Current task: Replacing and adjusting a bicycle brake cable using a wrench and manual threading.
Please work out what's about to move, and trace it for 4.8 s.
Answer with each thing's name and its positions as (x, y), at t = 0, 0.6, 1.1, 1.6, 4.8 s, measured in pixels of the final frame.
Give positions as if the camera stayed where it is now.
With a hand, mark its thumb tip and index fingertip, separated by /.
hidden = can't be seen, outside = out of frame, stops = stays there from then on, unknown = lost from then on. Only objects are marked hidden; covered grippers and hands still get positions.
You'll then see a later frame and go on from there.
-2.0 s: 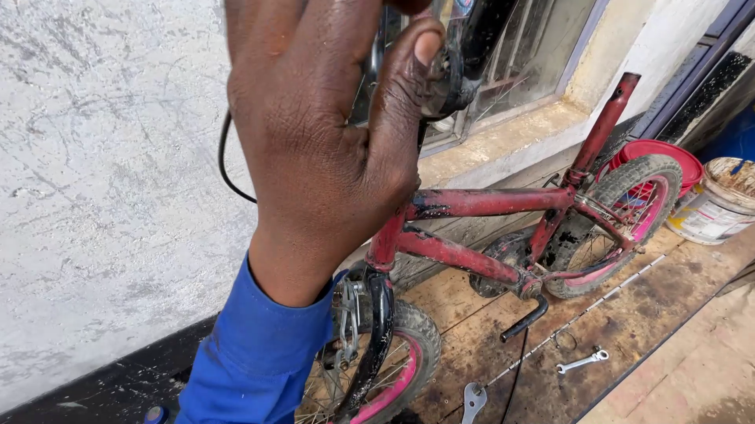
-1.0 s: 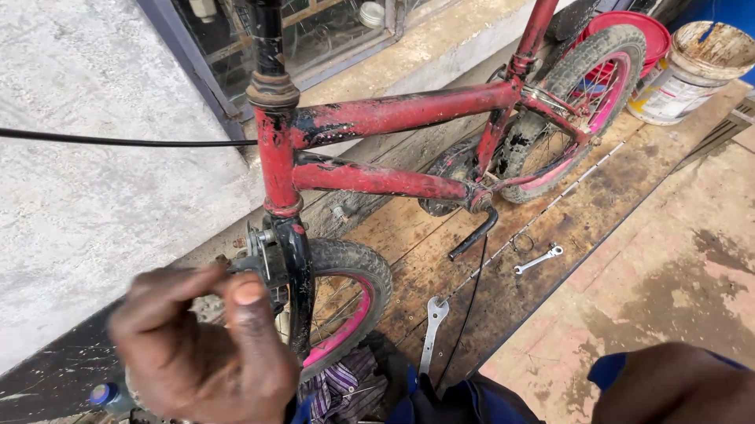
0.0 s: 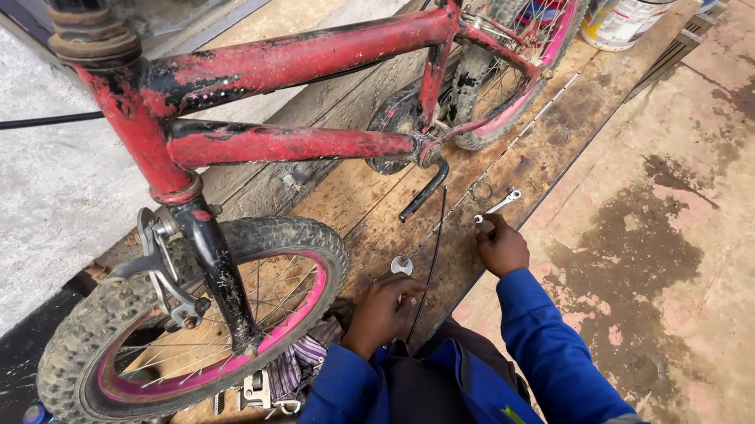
small silver ratchet wrench: (498, 206) (506, 215) (515, 196) (563, 93) outside
black brake cable with inner wire: (47, 120) hidden hidden hidden (434, 103)
left hand: (411, 298)/(426, 292) (395, 274)/(419, 252) (457, 234)/(462, 219) (530, 75)/(524, 55) (383, 120)/(377, 108)
right hand: (480, 231)/(484, 218) (503, 227)/(511, 222) (514, 210)/(523, 207) (562, 93)/(558, 108) outside

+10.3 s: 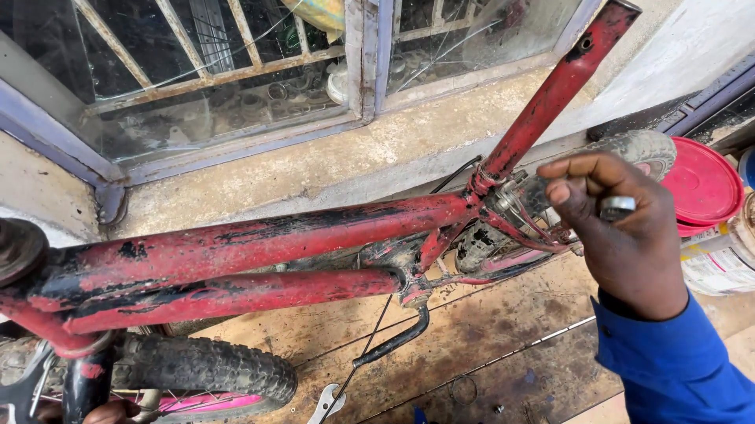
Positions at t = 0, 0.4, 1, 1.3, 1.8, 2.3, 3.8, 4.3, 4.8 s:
small silver ratchet wrench: (618, 206) (584, 300) (580, 342) (565, 331) (496, 379) outside hidden hidden hidden
black brake cable with inner wire: (454, 175) (454, 175) (454, 175) (454, 175) (454, 175) (454, 175) (454, 175) outside outside
small red bicycle: hidden (278, 239) (318, 242) (331, 239) (255, 273) (45, 370) outside stops
right hand: (551, 189)/(545, 175) (550, 304)/(542, 295) (563, 352)/(550, 349) (549, 344)/(551, 354) (480, 389)/(478, 396) outside unknown

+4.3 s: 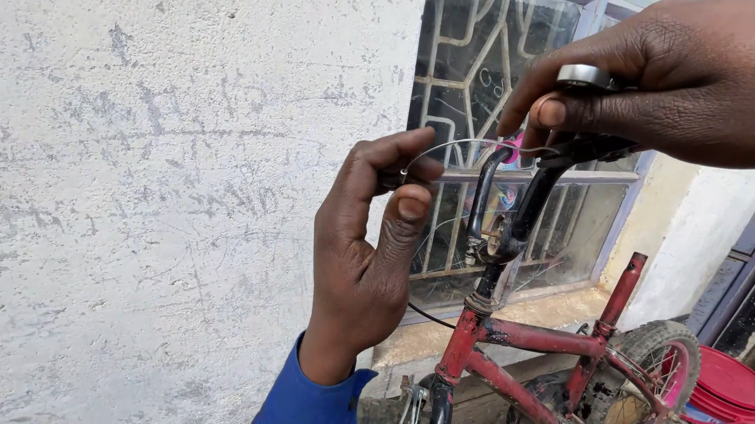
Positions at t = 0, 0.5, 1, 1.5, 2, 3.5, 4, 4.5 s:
small silver ratchet wrench: (592, 79) (653, 71) (586, 175) (586, 176) (585, 178) hidden hidden (573, 248)
black brake cable with inner wire: (399, 179) (467, 208) (470, 231) (495, 214) (509, 221) (504, 186) (503, 208) (517, 210)
left hand: (411, 197)/(424, 158) (440, 206)/(455, 218) (431, 228)/(441, 234) (420, 227)/(448, 254) (421, 236)/(457, 244) (418, 209)/(447, 201) (423, 217)/(447, 219) (436, 225)/(448, 216)
right hand: (533, 116)/(508, 134) (579, 114)/(540, 128) (539, 190)/(512, 193) (565, 164)/(501, 154) (515, 187)/(511, 197) unknown

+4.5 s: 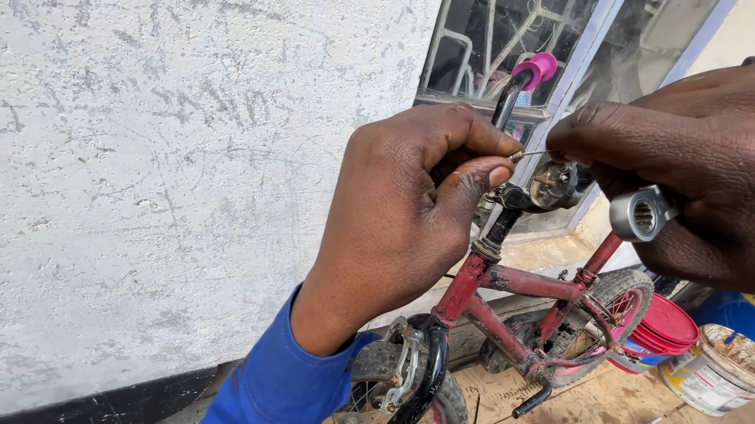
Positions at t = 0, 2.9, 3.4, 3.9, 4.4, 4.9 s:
small silver ratchet wrench: (651, 211) hidden hidden outside (686, 298) (645, 254)
black brake cable with inner wire: (514, 158) (403, 216) (390, 208) (380, 208) (375, 205) (431, 233)
small red bicycle: (531, 285) hidden hidden (610, 307) (585, 281) (513, 275)
left hand: (491, 169)/(510, 158) (446, 261)/(449, 255) (451, 275)/(443, 254) (454, 281)/(446, 256) (451, 267)/(435, 249) (433, 249)/(424, 252)

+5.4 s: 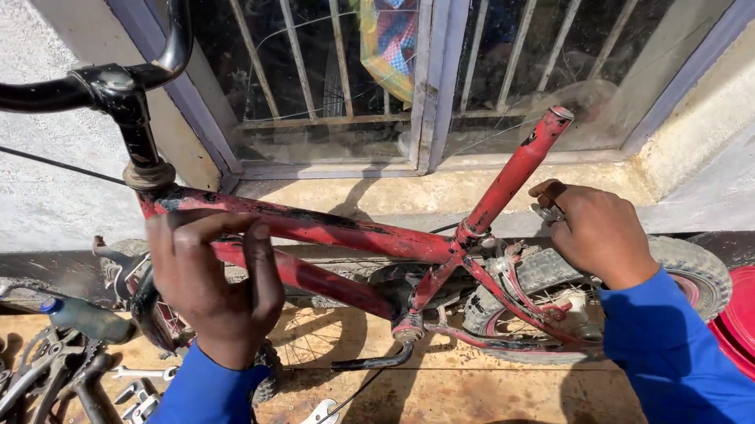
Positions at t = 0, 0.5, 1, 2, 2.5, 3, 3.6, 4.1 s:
small silver ratchet wrench: (549, 213) (542, 210) (541, 210) (544, 207) (544, 209) (549, 209) (574, 202) (581, 233)
black brake cable with inner wire: (65, 166) (126, 157) (134, 157) (81, 149) (51, 138) (51, 138) (51, 138) outside
left hand: (249, 218)/(239, 220) (468, 195)/(445, 220) (479, 168)/(458, 198) (455, 184)/(469, 209) (454, 181)/(473, 181) (285, 253)/(278, 238) (114, 192)/(138, 194) outside
right hand: (556, 226)/(542, 199) (559, 224)/(544, 203) (557, 224)/(533, 196) (546, 222)/(536, 200) (545, 225)/(535, 200) (551, 222)/(539, 203) (581, 215)/(567, 189) (592, 239)/(587, 212)

